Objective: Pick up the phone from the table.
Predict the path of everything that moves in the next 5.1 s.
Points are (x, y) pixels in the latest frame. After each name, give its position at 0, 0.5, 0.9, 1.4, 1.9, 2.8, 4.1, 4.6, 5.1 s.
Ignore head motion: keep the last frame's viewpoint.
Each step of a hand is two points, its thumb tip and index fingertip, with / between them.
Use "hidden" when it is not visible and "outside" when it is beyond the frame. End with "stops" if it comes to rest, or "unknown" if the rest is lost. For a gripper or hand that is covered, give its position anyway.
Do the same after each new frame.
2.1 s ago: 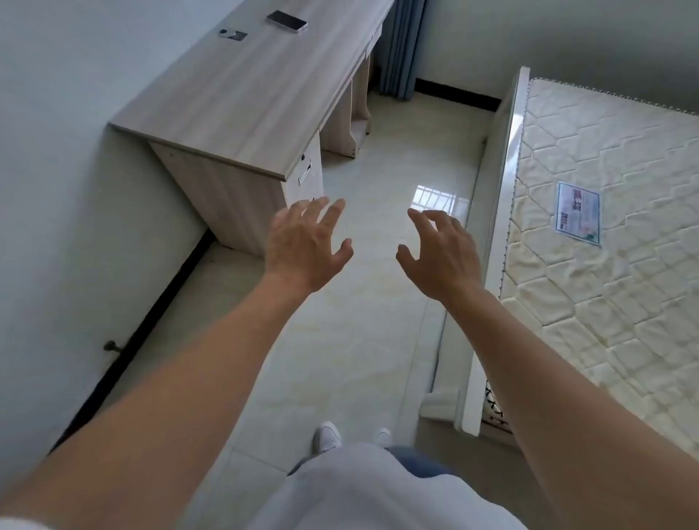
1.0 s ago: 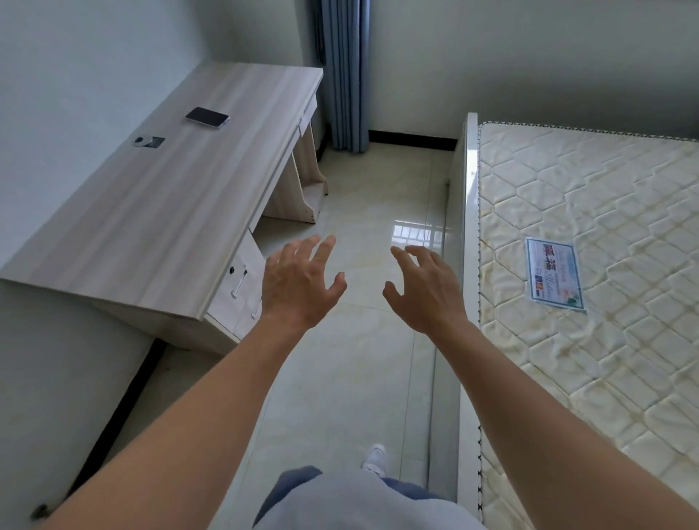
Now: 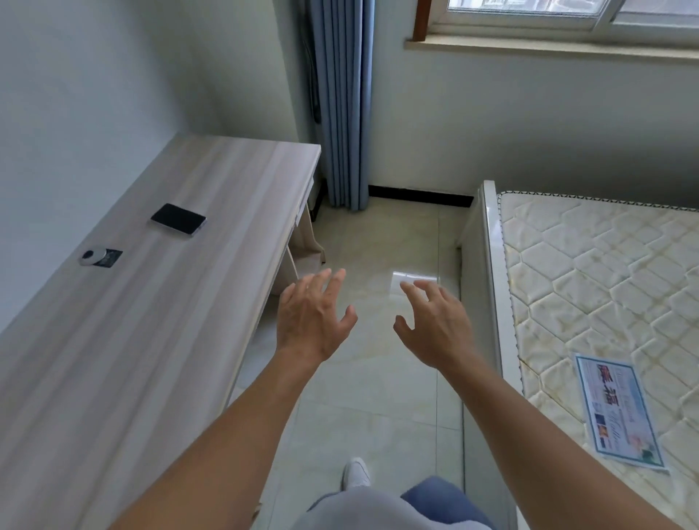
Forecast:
black smartphone: (178, 219) (178, 219) (178, 219) (178, 219) (178, 219) (176, 217) (173, 172) (184, 160) (186, 174)
left hand: (350, 307)/(337, 275) (341, 219)/(329, 201) (336, 150)/(321, 137) (276, 152)/(254, 145) (208, 159)/(186, 158) (179, 203)/(164, 218) (163, 158)/(161, 166) (174, 150)/(170, 156) (173, 162)/(172, 171)
right hand: (399, 321)/(408, 289) (380, 227)/(385, 206) (381, 153)/(380, 137) (315, 144)/(307, 135) (239, 136)/(228, 127) (210, 191)/(196, 187) (182, 155)/(191, 161) (191, 139)/(200, 151) (198, 157)/(203, 159)

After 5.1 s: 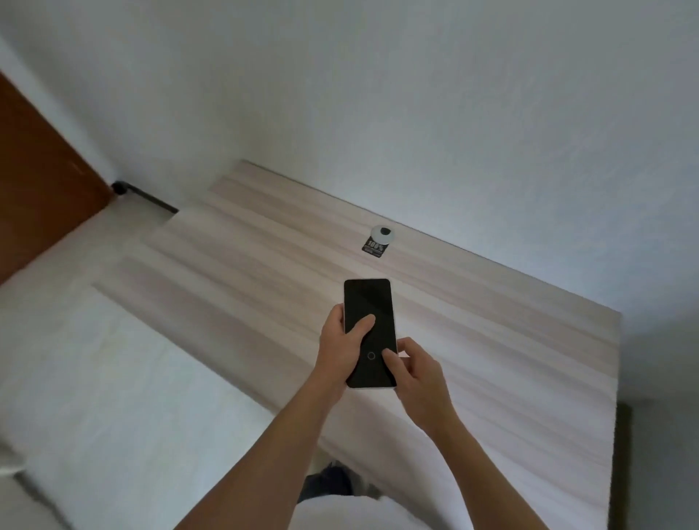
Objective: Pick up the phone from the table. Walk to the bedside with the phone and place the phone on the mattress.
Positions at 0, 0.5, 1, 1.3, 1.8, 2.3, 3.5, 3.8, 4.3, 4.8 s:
black smartphone: (370, 333) (230, 432) (69, 508) outside outside outside outside outside outside outside
left hand: (372, 317)/(364, 315) (214, 432)/(204, 433) (18, 522)/(12, 526) outside outside outside outside outside outside outside
right hand: (385, 353)/(381, 360) (250, 456)/(254, 463) (70, 525)/outside outside outside outside outside outside outside outside

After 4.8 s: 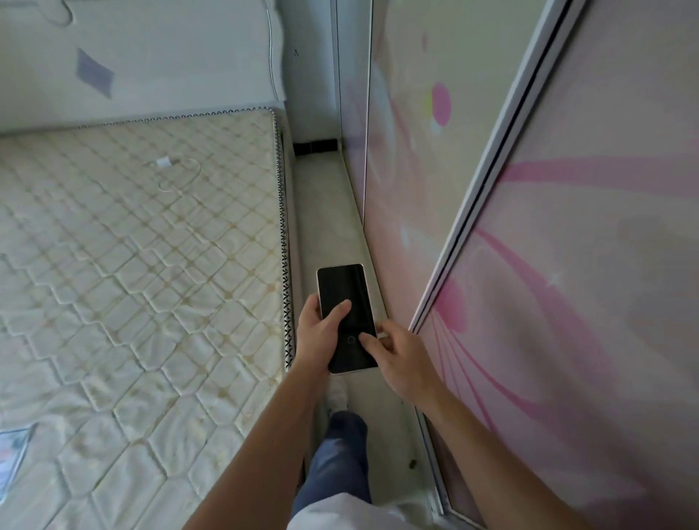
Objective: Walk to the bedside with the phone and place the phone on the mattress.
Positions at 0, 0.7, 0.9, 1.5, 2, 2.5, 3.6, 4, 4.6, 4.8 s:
black smartphone: (347, 318) (288, 183) (284, 168) (291, 101) (294, 75) (278, 43) (240, 19) (211, 35) (201, 85) (208, 110)
left hand: (348, 306)/(341, 302) (285, 169)/(282, 169) (281, 154)/(278, 155) (290, 86)/(287, 86) (292, 61)/(290, 63) (275, 31)/(273, 34) (237, 11)/(235, 14) (206, 26)/(203, 30) (197, 78)/(195, 84) (202, 103)/(201, 107)
right hand: (362, 337)/(362, 342) (293, 181)/(293, 183) (289, 165)/(289, 168) (298, 98)/(297, 102) (299, 68)/(298, 72) (280, 31)/(282, 42) (246, 11)/(250, 11) (217, 26)/(222, 29) (204, 71)/(212, 72) (211, 97)/(219, 99)

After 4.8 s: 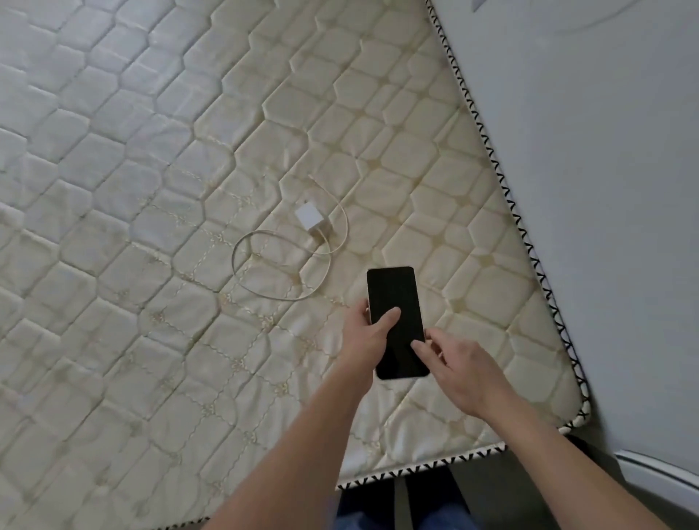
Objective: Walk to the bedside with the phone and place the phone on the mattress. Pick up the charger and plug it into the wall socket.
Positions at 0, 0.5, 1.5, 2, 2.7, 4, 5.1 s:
black smartphone: (398, 322) (405, 284) stops
white charger plug: (310, 216) (310, 216) (310, 216) (310, 216) (314, 223) (385, 261) outside
white charging cable: (287, 257) (287, 257) (287, 257) (287, 257) (282, 258) (283, 276) outside
left hand: (399, 313)/(390, 307) (406, 277)/(398, 271) (301, 327)/(279, 311) (301, 348)/(257, 312) (302, 348)/(255, 311) (303, 340)/(275, 289) outside
right hand: (416, 343)/(430, 363) (440, 321)/(445, 299) (410, 301)/(415, 278) (335, 255)/(337, 243) (314, 206)/(321, 203) (345, 287)/(371, 262) outside

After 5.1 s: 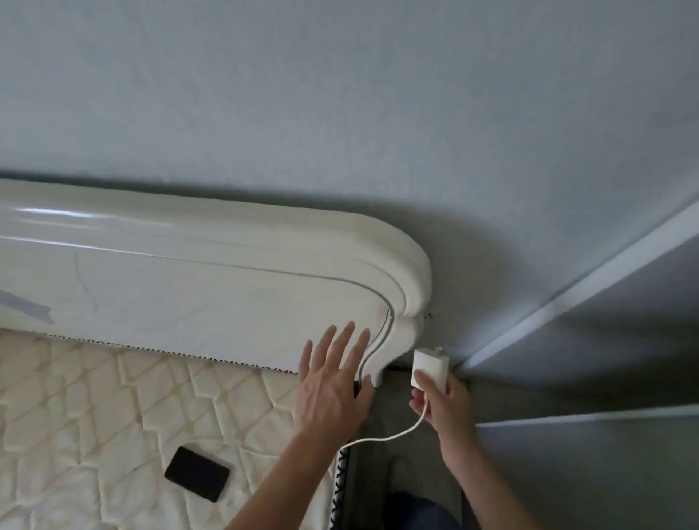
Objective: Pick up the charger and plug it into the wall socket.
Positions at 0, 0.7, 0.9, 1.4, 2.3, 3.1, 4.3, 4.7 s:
white charger plug: (429, 370) (444, 357) (438, 347) (433, 338) (433, 335) (436, 327) (438, 337) (438, 337)
white charging cable: (344, 446) (361, 438) (365, 437) (364, 437) (361, 437) (371, 427) (376, 418) (376, 418)
left hand: (367, 380)/(365, 334) (402, 358)/(395, 322) (399, 353)/(394, 324) (397, 350)/(394, 325) (397, 349)/(396, 325) (398, 349)/(397, 325) (405, 371)/(401, 325) (419, 405)/(410, 351)
right hand: (416, 377)/(419, 374) (437, 358)/(437, 365) (431, 349)/(430, 355) (426, 340)/(427, 343) (425, 332)/(428, 333) (434, 327)/(428, 341) (442, 343)/(454, 325) (452, 380)/(464, 347)

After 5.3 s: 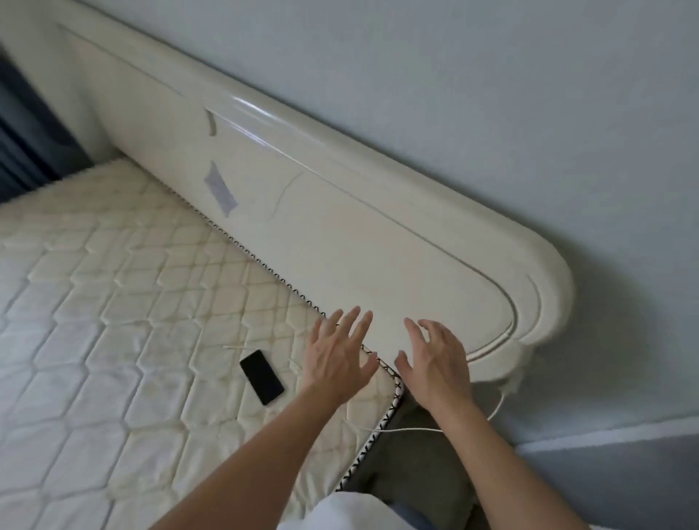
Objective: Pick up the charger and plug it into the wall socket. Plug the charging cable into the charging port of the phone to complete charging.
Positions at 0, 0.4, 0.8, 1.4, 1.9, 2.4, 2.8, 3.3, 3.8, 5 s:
black smartphone: (261, 377) (261, 377) (261, 377) (261, 377) (261, 377) (261, 377) (245, 374) (250, 368) stops
white charging cable: (404, 429) (404, 429) (404, 429) (404, 429) (404, 429) (337, 391) (363, 399) (367, 374) (365, 383) (369, 385)
left hand: (376, 353)/(366, 314) (258, 383)/(228, 351) (207, 425)/(174, 400) (226, 402)/(211, 381) (259, 397)/(249, 371) (260, 401)/(251, 374) (253, 389)/(244, 362) (256, 377)/(244, 347) (257, 377)/(245, 347) (258, 380)/(237, 339)
right hand: (400, 357)/(410, 326) (293, 357)/(288, 329) (251, 372)/(242, 347) (218, 356)/(213, 342) (220, 355)/(219, 350) (218, 353)/(223, 351) (254, 348)/(258, 350) (274, 399)/(277, 402) (264, 396)/(266, 401) (261, 394)/(267, 391)

